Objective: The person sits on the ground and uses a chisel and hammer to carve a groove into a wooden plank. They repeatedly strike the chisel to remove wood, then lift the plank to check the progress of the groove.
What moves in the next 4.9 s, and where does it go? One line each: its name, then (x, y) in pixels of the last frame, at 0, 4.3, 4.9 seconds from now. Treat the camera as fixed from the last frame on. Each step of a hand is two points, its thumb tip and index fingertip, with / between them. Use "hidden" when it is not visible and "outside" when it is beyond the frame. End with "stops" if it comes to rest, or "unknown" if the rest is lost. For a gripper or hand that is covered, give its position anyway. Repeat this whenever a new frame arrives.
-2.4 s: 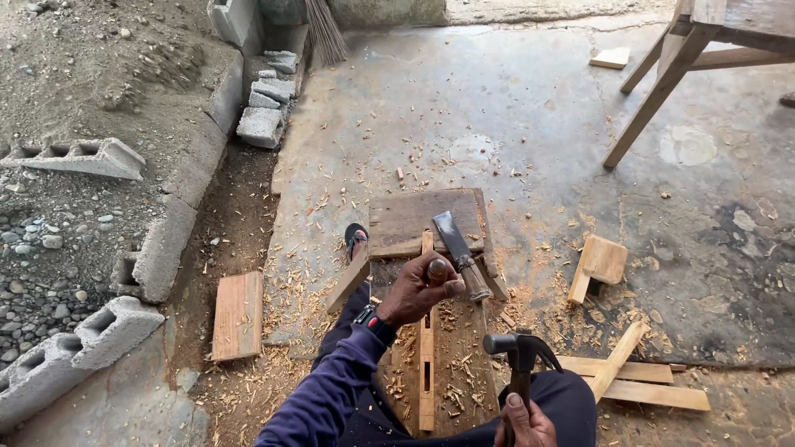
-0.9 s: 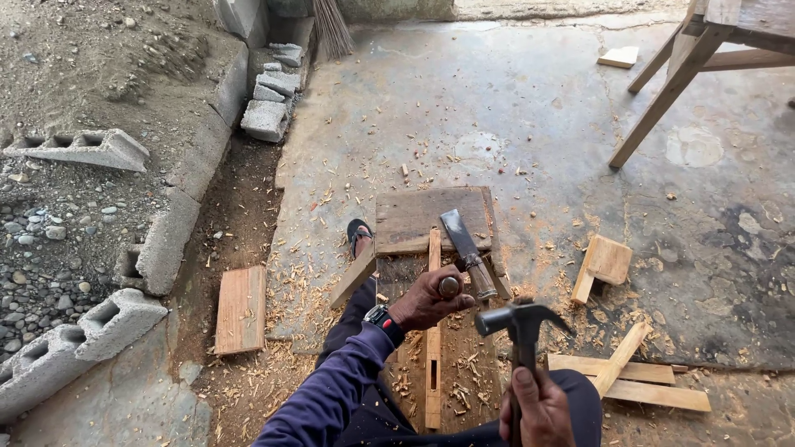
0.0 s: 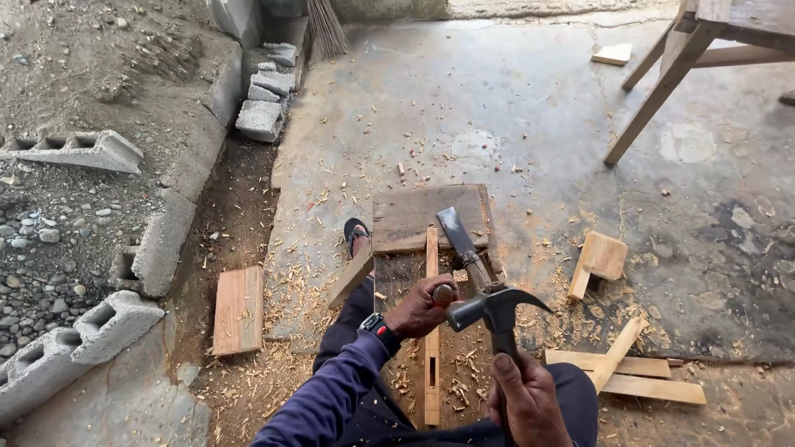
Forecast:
narrow chisel with dark handle: (442, 297) (445, 359) (451, 366)
claw hammer: (502, 338) (499, 400) (497, 372)
left hand: (461, 310)/(454, 301) (459, 379)/(454, 363) (463, 395)/(440, 352)
right hand: (501, 358)/(491, 370) (504, 421)/(505, 427) (447, 359)/(455, 381)

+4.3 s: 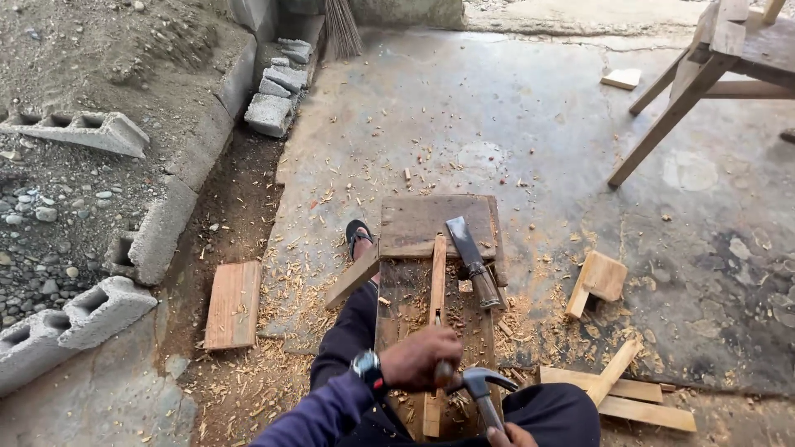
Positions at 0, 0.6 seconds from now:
claw hammer: (487, 405) (492, 376)
left hand: (455, 380)/(451, 365) (456, 397)/(436, 352)
right hand: (490, 426)/(491, 432) (442, 361)/(448, 382)

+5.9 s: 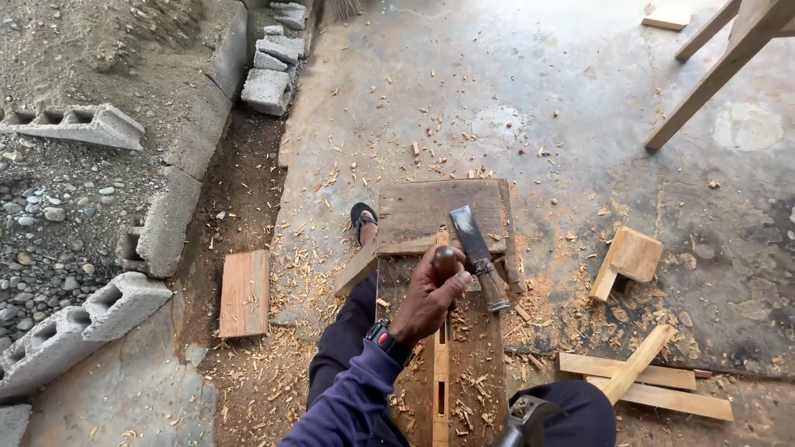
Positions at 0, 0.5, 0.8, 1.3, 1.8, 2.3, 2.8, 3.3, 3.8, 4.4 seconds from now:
narrow chisel with dark handle: (445, 271) (462, 294) (458, 306) (454, 327) (443, 323) (447, 314) (446, 297) (449, 336) (449, 312) (462, 386)
claw hammer: hidden hidden hidden (532, 379) (473, 362) (508, 365) (491, 352) (473, 365) (510, 373) (534, 378)
left hand: (471, 277)/(465, 261) (489, 308)/(483, 289) (489, 325)/(480, 311) (485, 345)/(470, 333) (467, 343)/(466, 327) (473, 323)/(463, 319) (471, 318)/(468, 310) (474, 357)/(472, 342) (481, 321)/(463, 307) (495, 431)/(472, 410)

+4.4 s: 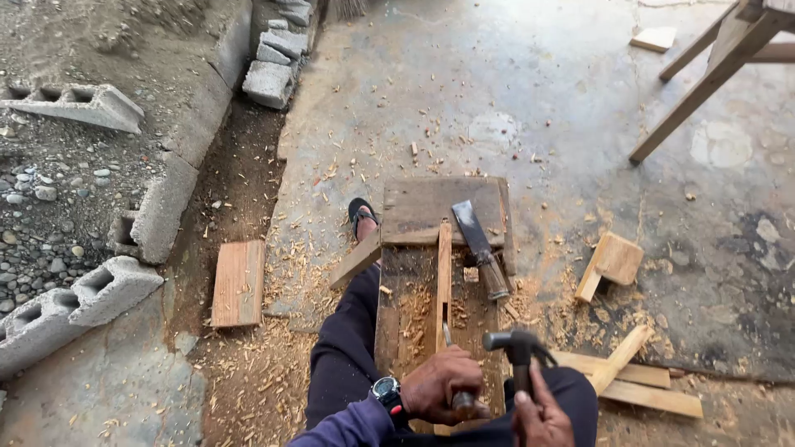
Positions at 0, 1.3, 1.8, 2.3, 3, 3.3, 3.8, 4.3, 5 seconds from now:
narrow chisel with dark handle: (456, 372) (455, 370) (457, 370) (456, 354) (453, 366) (452, 368) (463, 369) (457, 374) (455, 373)
claw hammer: (522, 370) (492, 370) stops
left hand: (487, 415)/(464, 396) (479, 413)/(488, 405) (487, 412)/(491, 394) (462, 393)/(473, 384) (437, 381)/(422, 360) (447, 394)/(434, 357) (454, 400)/(428, 354) (458, 399)/(426, 352) (446, 395)/(434, 356)

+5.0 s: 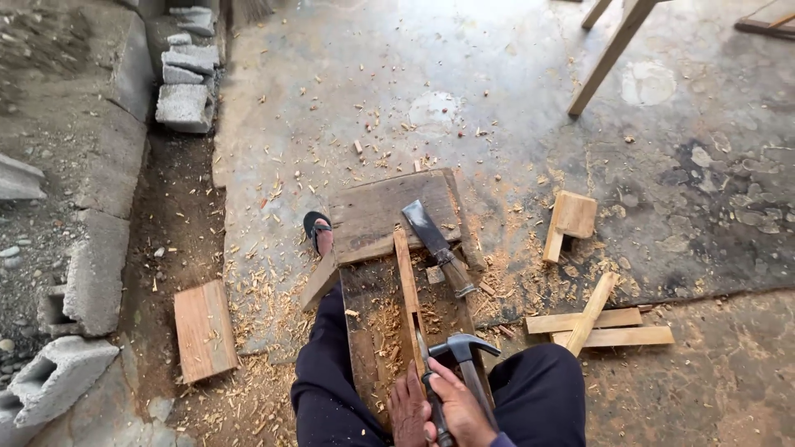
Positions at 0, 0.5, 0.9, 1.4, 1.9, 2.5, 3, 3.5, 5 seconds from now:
narrow chisel with dark handle: (430, 379) (429, 375) (431, 374) (427, 373) (428, 377) (422, 375) (421, 373) (427, 366) (435, 362)
left hand: (428, 398)/(409, 361) (440, 403)/(401, 358) (440, 392)/(407, 355) (424, 387)/(409, 354) (423, 391)/(398, 353) (417, 392)/(398, 355) (418, 387)/(399, 354) (437, 395)/(403, 343) (438, 393)/(406, 355)

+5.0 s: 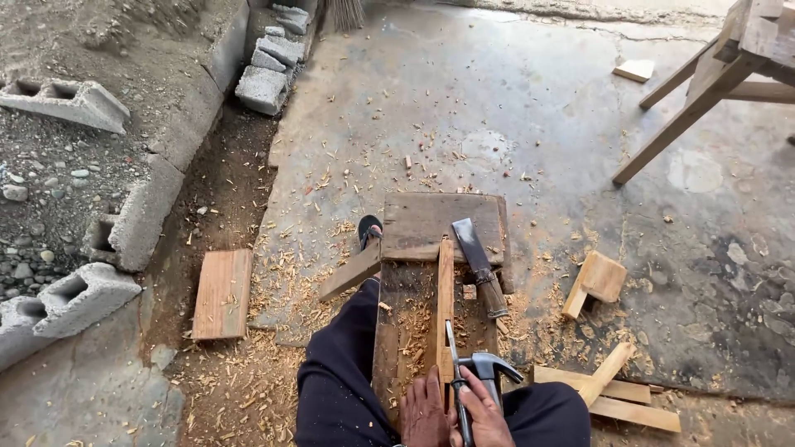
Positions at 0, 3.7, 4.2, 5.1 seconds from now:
narrow wooden plank with slots: (443, 335) (303, 434) (269, 443) outside
narrow chisel with dark handle: (458, 379) hidden hidden outside
left hand: (453, 410)/(430, 365) outside/(203, 410) outside/(182, 436) outside/(165, 446)

